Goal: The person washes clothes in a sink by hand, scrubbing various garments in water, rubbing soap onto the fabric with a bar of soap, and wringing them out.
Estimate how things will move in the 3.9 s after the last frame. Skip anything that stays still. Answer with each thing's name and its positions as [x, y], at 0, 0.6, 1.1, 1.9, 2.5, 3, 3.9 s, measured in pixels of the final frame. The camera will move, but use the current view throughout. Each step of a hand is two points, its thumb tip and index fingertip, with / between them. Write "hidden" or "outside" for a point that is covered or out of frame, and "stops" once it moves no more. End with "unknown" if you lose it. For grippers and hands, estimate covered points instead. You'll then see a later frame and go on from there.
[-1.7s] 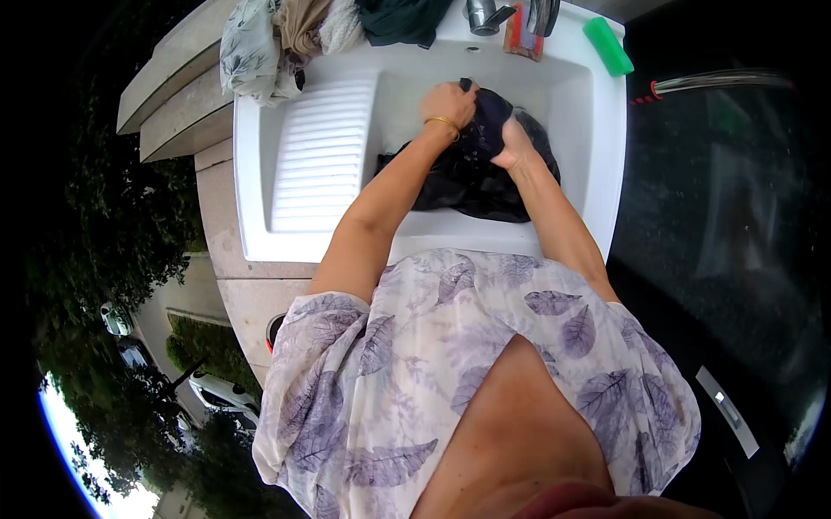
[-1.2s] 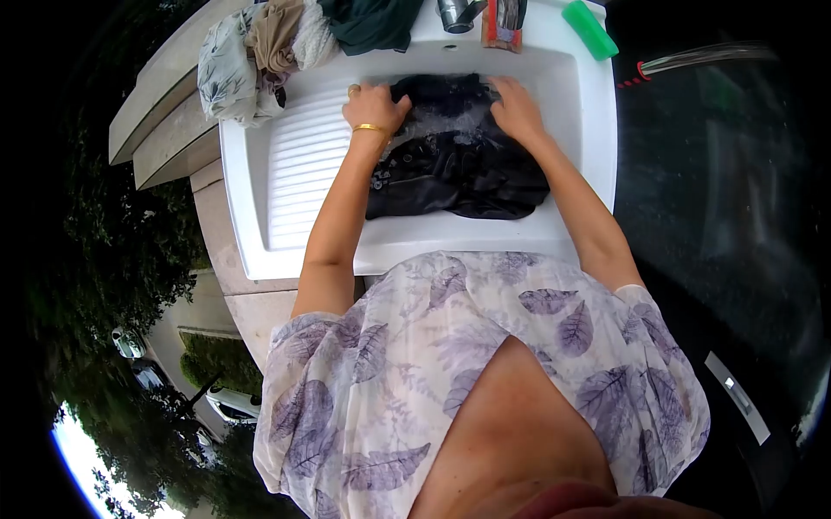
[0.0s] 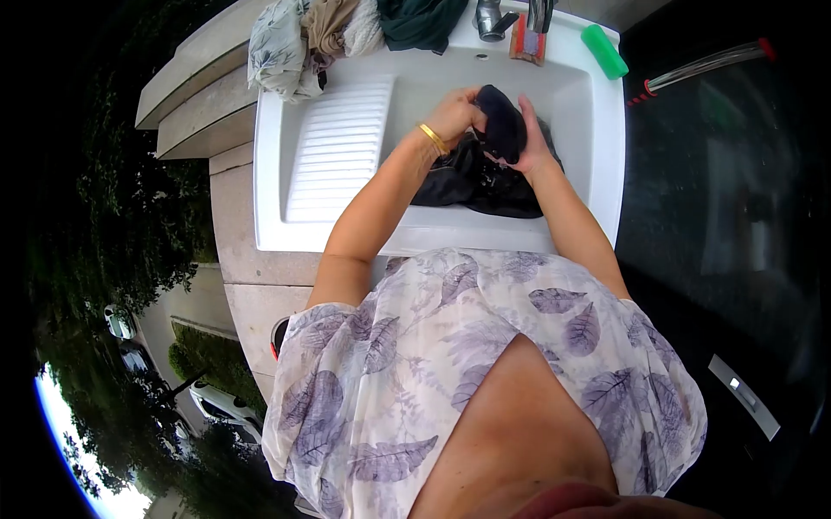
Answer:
small dark navy cloth: [501, 123] [469, 103] [452, 102] [454, 104] [477, 134] [477, 149] [470, 160]
left hand: [481, 126]/[503, 107] [439, 79]/[454, 64] [467, 78]/[459, 76] [418, 63]/[439, 73] [485, 116]/[475, 108] [481, 112]/[467, 125] [479, 155]/[485, 141]
right hand: [522, 94]/[483, 106] [464, 118]/[454, 115] [444, 128]/[452, 130] [454, 110]/[460, 108] [479, 105]/[456, 121] [456, 160]/[465, 161] [481, 166]/[483, 125]

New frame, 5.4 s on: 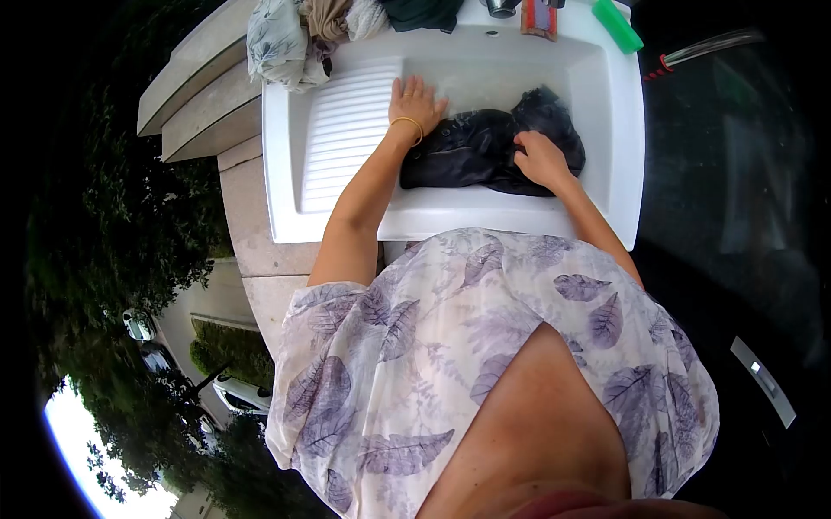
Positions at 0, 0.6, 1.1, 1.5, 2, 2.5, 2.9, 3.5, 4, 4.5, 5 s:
black garment with grey lining: [491, 149] [510, 146] [559, 141] [523, 125] [505, 151] [504, 131] [497, 132] [494, 144] [484, 134] [462, 143] [492, 138]
left hand: [441, 97]/[426, 76] [462, 159]/[470, 144] [404, 95]/[425, 70] [447, 110]/[448, 82] [498, 144]/[487, 111] [469, 136]/[463, 126] [449, 81]/[440, 87] [441, 94]/[434, 98] [354, 54]/[361, 63] [367, 65]/[370, 74] [446, 131]/[437, 114]
right hand: [521, 153]/[521, 141] [540, 173]/[534, 136] [610, 126]/[603, 114] [576, 112]/[585, 83] [518, 152]/[517, 110] [537, 137]/[534, 136] [533, 115]/[539, 107] [519, 119]/[528, 109] [540, 57]/[518, 44] [532, 66]/[506, 53] [533, 87]/[527, 87]

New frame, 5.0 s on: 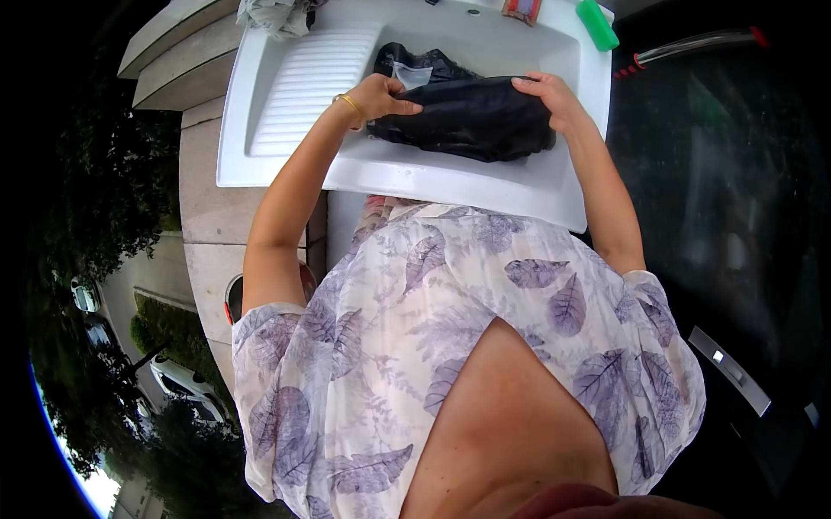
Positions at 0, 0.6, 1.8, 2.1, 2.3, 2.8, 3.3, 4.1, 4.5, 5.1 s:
black garment with grey lining: [465, 112] [469, 126] [460, 119] [462, 128] [454, 120] [455, 131] [478, 122] [479, 128] [478, 125] [461, 120]
left hand: [416, 110]/[409, 94] [432, 112]/[431, 107] [513, 98]/[510, 85] [483, 74]/[472, 87] [498, 94]/[485, 103] [471, 76]/[462, 90] [440, 41]/[452, 66] [442, 65]/[448, 71] [447, 55]/[452, 63] [398, 123]/[397, 124]
right hand: [514, 80]/[508, 81] [521, 118]/[535, 117] [511, 98]/[494, 90] [479, 89]/[461, 91] [480, 97]/[465, 101] [477, 102]/[463, 104] [556, 87]/[536, 90] [556, 104]/[538, 103] [561, 105]/[545, 103] [505, 145]/[509, 127]

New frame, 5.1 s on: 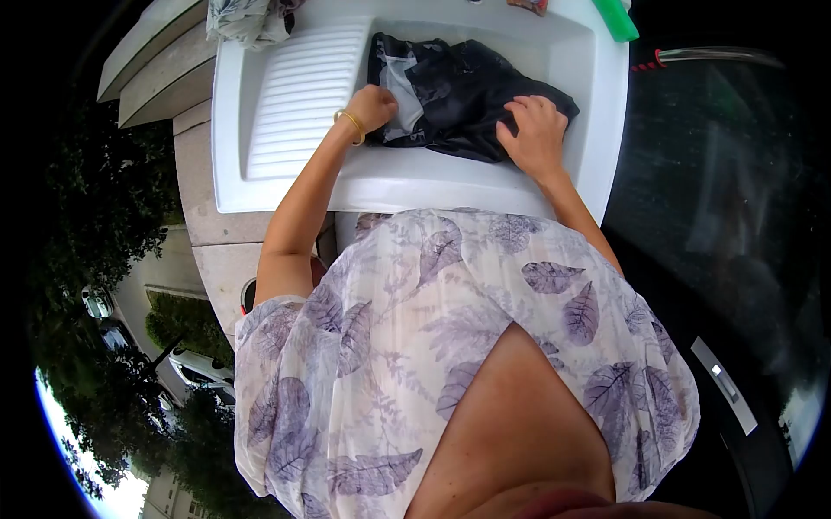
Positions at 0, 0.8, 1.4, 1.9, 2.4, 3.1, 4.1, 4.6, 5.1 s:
black garment with grey lining: [461, 99] [453, 95] [465, 95] [467, 95] [479, 90] [451, 90] [479, 92] [468, 92] [475, 94]
left hand: [395, 106]/[393, 107] [382, 41]/[388, 46] [372, 12]/[378, 18] [408, 80]/[386, 72] [420, 82]/[406, 88] [357, 43]/[363, 39] [417, 76]/[410, 61] [414, 81]/[424, 88] [418, 88]/[405, 88]
right hand: [509, 124]/[513, 105] [486, 85]/[484, 74] [535, 89]/[528, 82] [546, 84]/[548, 79] [479, 124]/[505, 95] [533, 98]/[549, 103] [558, 67]/[554, 68] [528, 70]/[530, 54] [574, 32]/[581, 18]

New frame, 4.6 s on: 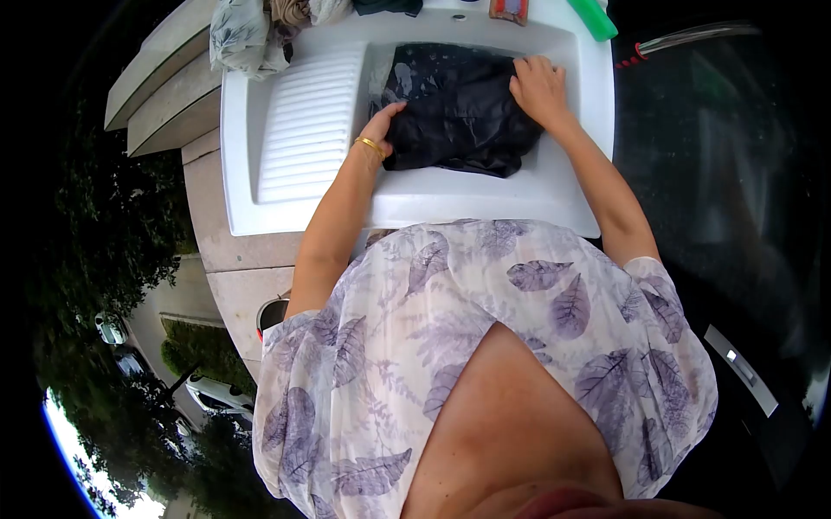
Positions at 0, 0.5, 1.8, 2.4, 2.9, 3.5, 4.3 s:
green soap bar: [593, 17] [593, 17] [437, 104] [585, 33] outside [589, 12] [589, 12]
left hand: [406, 105]/[417, 110] [410, 111]/[400, 111] [413, 108]/[420, 111] [422, 104]/[424, 116] [418, 101]/[417, 111] [414, 115]/[412, 106] [457, 85]/[444, 73]
right hand: [513, 82]/[514, 66] [551, 39]/[556, 24] [445, 119]/[455, 102] [574, 36]/[597, 29] [572, 8]/[599, 1] [474, 123]/[472, 79] [482, 68]/[459, 71]

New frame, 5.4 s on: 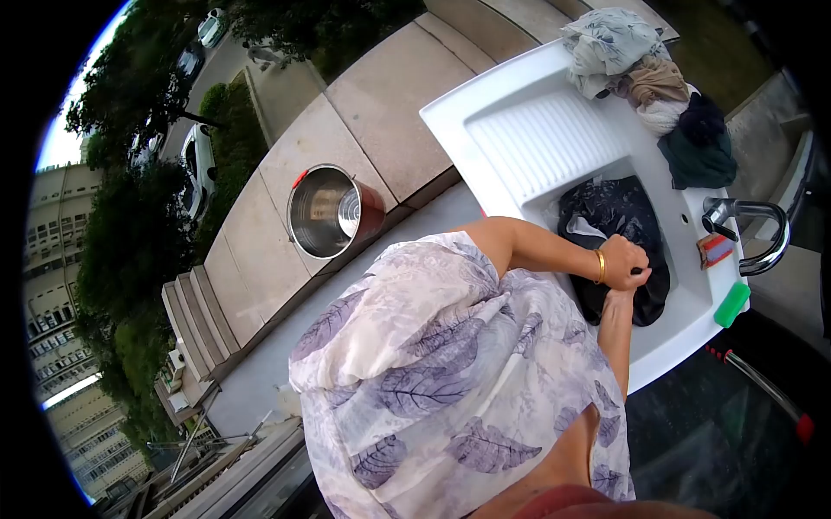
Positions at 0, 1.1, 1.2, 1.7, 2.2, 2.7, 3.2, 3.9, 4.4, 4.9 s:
black garment with grey lining: [613, 247] [608, 260] [607, 259] [621, 260] [614, 251] [626, 224] [642, 180] [628, 242] [636, 249] [643, 277]
left hand: [646, 274]/[634, 269] [623, 226]/[639, 211] [621, 224]/[637, 210] [635, 217]/[641, 186] [613, 220]/[622, 198] [664, 207]/[652, 186] [721, 164]/[718, 139] [614, 306]/[646, 321] [617, 284]/[618, 294] [655, 255]/[678, 252]
right hand: [644, 255]/[633, 236] [616, 248]/[633, 235] [623, 252]/[633, 240] [624, 295]/[655, 280] [628, 262]/[637, 239] [589, 261]/[630, 255] [601, 206]/[621, 192] [651, 301]/[655, 299] [625, 267]/[624, 263] [706, 296]/[697, 294]

